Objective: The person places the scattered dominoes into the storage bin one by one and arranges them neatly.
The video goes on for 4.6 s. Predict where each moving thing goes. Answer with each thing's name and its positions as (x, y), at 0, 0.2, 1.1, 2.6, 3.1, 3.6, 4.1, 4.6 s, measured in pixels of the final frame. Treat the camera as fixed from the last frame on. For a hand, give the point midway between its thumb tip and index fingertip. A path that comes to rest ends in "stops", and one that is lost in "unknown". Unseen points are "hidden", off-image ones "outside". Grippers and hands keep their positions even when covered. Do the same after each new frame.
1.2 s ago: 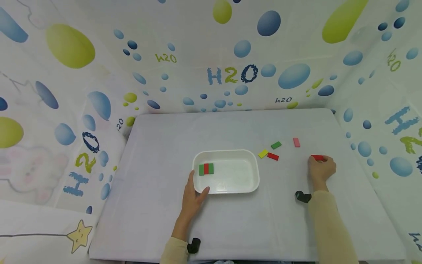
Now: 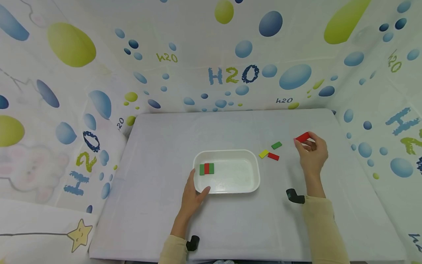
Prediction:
red domino: (303, 137) (297, 132) (244, 143) (216, 167) stops
right hand: (298, 135) (292, 130) (237, 143) (211, 167) (210, 168) (210, 168) (212, 168) (229, 155)

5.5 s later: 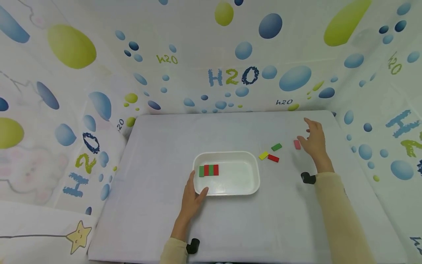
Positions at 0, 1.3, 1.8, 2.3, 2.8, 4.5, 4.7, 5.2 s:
pink domino: (297, 144) (296, 144) (296, 147) (298, 146) (299, 147) (280, 140) (271, 143) (248, 151)
right hand: (297, 127) (292, 145) (292, 147) (293, 147) (295, 147) (274, 140) (265, 143) (242, 151)

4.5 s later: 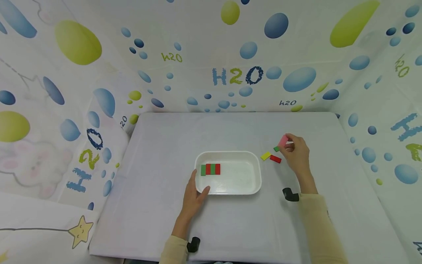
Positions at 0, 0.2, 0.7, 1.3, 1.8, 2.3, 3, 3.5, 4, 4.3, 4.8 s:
pink domino: (283, 141) (274, 144) (251, 151) (229, 161) (224, 166) stops
right hand: (277, 141) (268, 143) (245, 151) (222, 161) (218, 165) (217, 168) (216, 168) (217, 167) (220, 163) (222, 161) (237, 150)

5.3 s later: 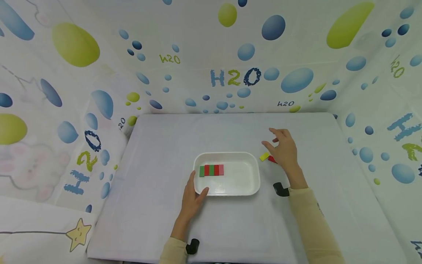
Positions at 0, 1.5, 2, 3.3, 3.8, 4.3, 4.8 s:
green domino: (277, 148) (277, 148) (277, 148) (278, 148) (280, 148) (284, 148) (287, 147)
right hand: (261, 136) (278, 143) (275, 147) (272, 149) (275, 149) (280, 148) (282, 147)

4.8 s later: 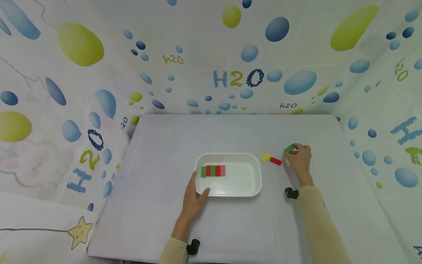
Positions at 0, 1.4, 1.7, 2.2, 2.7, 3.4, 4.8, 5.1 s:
green domino: (289, 148) (283, 141) (273, 143) (258, 150) (247, 154) (235, 162) (228, 169) (228, 169)
right hand: (284, 149) (277, 142) (267, 144) (252, 151) (241, 155) (228, 163) (222, 169) (222, 170)

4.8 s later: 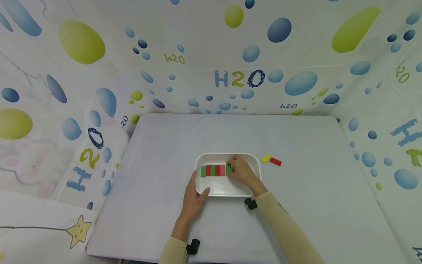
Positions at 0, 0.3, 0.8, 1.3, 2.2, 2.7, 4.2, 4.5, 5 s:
right hand: (223, 169) (222, 170) (222, 170) (221, 171) (222, 170) (223, 167) (274, 153) (274, 157) (273, 160)

